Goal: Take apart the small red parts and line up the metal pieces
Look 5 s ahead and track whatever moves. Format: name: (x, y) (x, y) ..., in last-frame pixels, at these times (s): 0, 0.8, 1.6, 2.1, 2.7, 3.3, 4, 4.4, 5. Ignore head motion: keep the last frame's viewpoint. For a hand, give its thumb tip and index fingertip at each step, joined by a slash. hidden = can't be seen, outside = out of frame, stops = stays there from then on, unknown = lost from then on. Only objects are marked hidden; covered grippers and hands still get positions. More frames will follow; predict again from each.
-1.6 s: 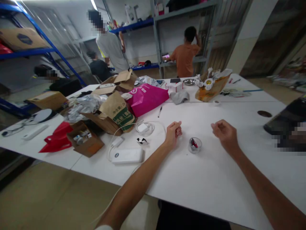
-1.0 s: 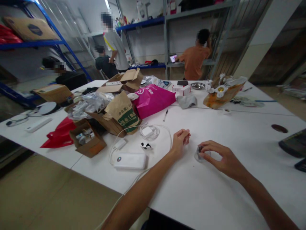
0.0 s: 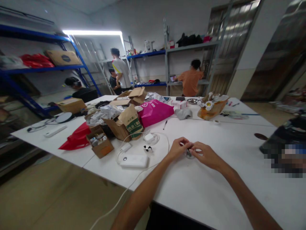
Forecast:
small clear plastic cup: (189, 153) (183, 147) (182, 140) stops
small red connector sleeve: hidden (186, 141) (201, 142) (195, 150) (192, 147) (195, 147) stops
left hand: (193, 143)/(190, 145) (186, 136)/(185, 139) (175, 129)/(177, 132) (200, 152)/(198, 148) (195, 148)/(195, 149) (196, 146)/(198, 150) (195, 142)/(195, 150) (198, 144)/(196, 145) (195, 142)/(194, 149)
right hand: (191, 151)/(190, 152) (188, 139)/(187, 139) (206, 138)/(204, 140) (198, 143)/(198, 146) (195, 144)/(197, 149) (198, 143)/(200, 151) (197, 145)/(195, 149) (199, 143)/(199, 150) (198, 145)/(197, 144)

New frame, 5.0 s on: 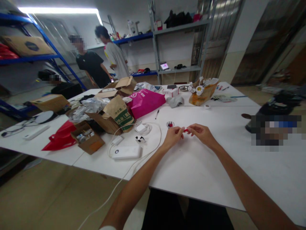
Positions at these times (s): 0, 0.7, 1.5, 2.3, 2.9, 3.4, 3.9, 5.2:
small red connector sleeve: (185, 131) (185, 130) (187, 132) (178, 137) (173, 138) stops
small metal plug piece: hidden hidden (194, 130) (199, 135) stops
left hand: (185, 128)/(185, 135) (186, 127)/(187, 133) (187, 134)/(187, 134) (177, 141)/(178, 137) (166, 116)/(168, 121) (170, 121)/(170, 121) (171, 124)/(170, 124) (187, 130)/(189, 129)
right hand: (188, 130)/(187, 130) (189, 129)/(189, 127) (194, 129)/(196, 130) (199, 136)/(200, 136) (214, 115)/(211, 122) (217, 114)/(214, 122) (214, 115)/(212, 123) (190, 126)/(190, 133)

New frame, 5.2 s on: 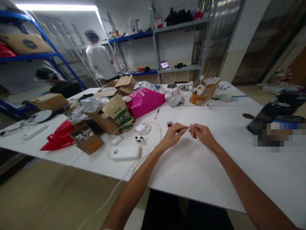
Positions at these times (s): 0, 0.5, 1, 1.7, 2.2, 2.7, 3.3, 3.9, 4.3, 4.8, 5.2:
small black connector sleeve: (184, 129) (185, 130) (185, 132) (185, 128) (181, 136) (179, 139) (177, 140) (174, 141) stops
small metal plug piece: hidden hidden hidden (192, 126) (204, 126) (203, 134) stops
left hand: (188, 130)/(190, 129) (188, 132)/(189, 135) (187, 129)/(187, 135) (185, 126)/(187, 131) (187, 132)/(185, 133) (182, 140)/(180, 141) (180, 135)/(179, 134) (163, 117)/(161, 117) (169, 123)/(168, 121) (167, 123)/(169, 124) (166, 123)/(167, 123)
right hand: (191, 126)/(191, 133) (189, 128)/(191, 137) (187, 131)/(186, 131) (194, 125)/(194, 123) (204, 126)/(204, 126) (206, 137)/(204, 137) (209, 119)/(209, 124) (217, 116)/(216, 122) (214, 116)/(213, 123) stops

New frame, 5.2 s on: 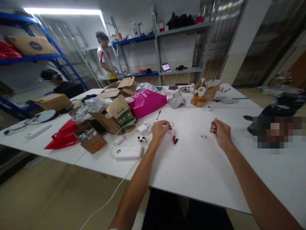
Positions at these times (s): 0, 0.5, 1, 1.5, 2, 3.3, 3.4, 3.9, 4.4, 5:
small black connector sleeve: (167, 125) (169, 119) (186, 130) (187, 130) (186, 130) (184, 128) (182, 125) (185, 129) (181, 142) (179, 142)
small metal plug piece: hidden hidden hidden hidden hidden (198, 122) (201, 121) (210, 124) (208, 136) (209, 136)
left hand: (168, 123)/(169, 123) (172, 118)/(173, 116) (190, 133)/(191, 130) (189, 132)/(189, 136) (189, 129)/(189, 134) (185, 124)/(187, 131) (183, 122)/(185, 128) (188, 132)/(187, 129) (183, 143)/(184, 142) (174, 124)/(175, 123)
right hand: (214, 118)/(213, 124) (212, 118)/(210, 124) (190, 129)/(194, 138) (191, 129)/(192, 134) (190, 131)/(189, 129) (201, 123)/(202, 121) (205, 120)/(205, 120) (209, 123)/(211, 123) (207, 138)/(208, 138) (220, 117)/(224, 118)

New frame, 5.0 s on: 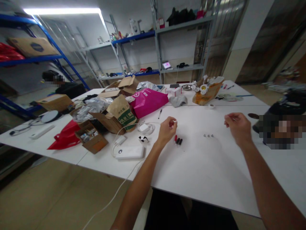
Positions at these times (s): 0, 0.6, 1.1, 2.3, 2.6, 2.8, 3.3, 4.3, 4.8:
small red connector sleeve: (176, 138) (176, 138) (176, 138) hidden hidden hidden hidden (177, 139) (174, 146)
small red connector sleeve: hidden hidden (171, 126) (182, 126) (187, 131) (190, 130) (193, 128) (192, 129) (189, 133)
left hand: (176, 123)/(176, 122) (172, 125)/(171, 125) (174, 123)/(174, 125) (188, 126)/(186, 125) (195, 134)/(192, 131) (193, 134)/(190, 132) (177, 136)/(180, 136) (181, 141)/(180, 141) (186, 135)/(186, 135)
right hand: (224, 116)/(228, 117) (223, 118)/(226, 118) (218, 119)/(221, 119) (206, 121)/(206, 124) (193, 129)/(194, 136) (195, 128)/(196, 135) (198, 125)/(199, 132) (197, 126)/(199, 133) (193, 130)/(194, 136)

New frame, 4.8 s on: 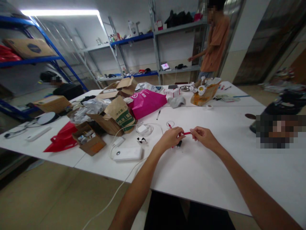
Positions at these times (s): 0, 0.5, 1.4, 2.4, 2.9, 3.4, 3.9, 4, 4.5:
small red connector sleeve: (187, 134) (186, 133) (186, 132) (186, 130) (187, 140) (186, 141) (185, 141) (185, 141) (185, 144)
small metal plug piece: hidden hidden hidden (217, 126) (219, 138) stops
left hand: (184, 136)/(184, 136) (180, 135)/(183, 137) (186, 134)/(187, 134) (190, 134)/(189, 129) (194, 145)/(191, 143) (195, 146)/(189, 144) (190, 142)/(187, 140) (189, 142)/(187, 140) (175, 122)/(175, 122)
right hand: (190, 131)/(192, 137) (189, 131)/(191, 136) (190, 132)/(191, 131) (216, 127)/(219, 125) (218, 138)/(220, 138) (218, 139)/(218, 138) (217, 139)/(218, 137) (218, 138)/(219, 137) (233, 127)/(235, 128)

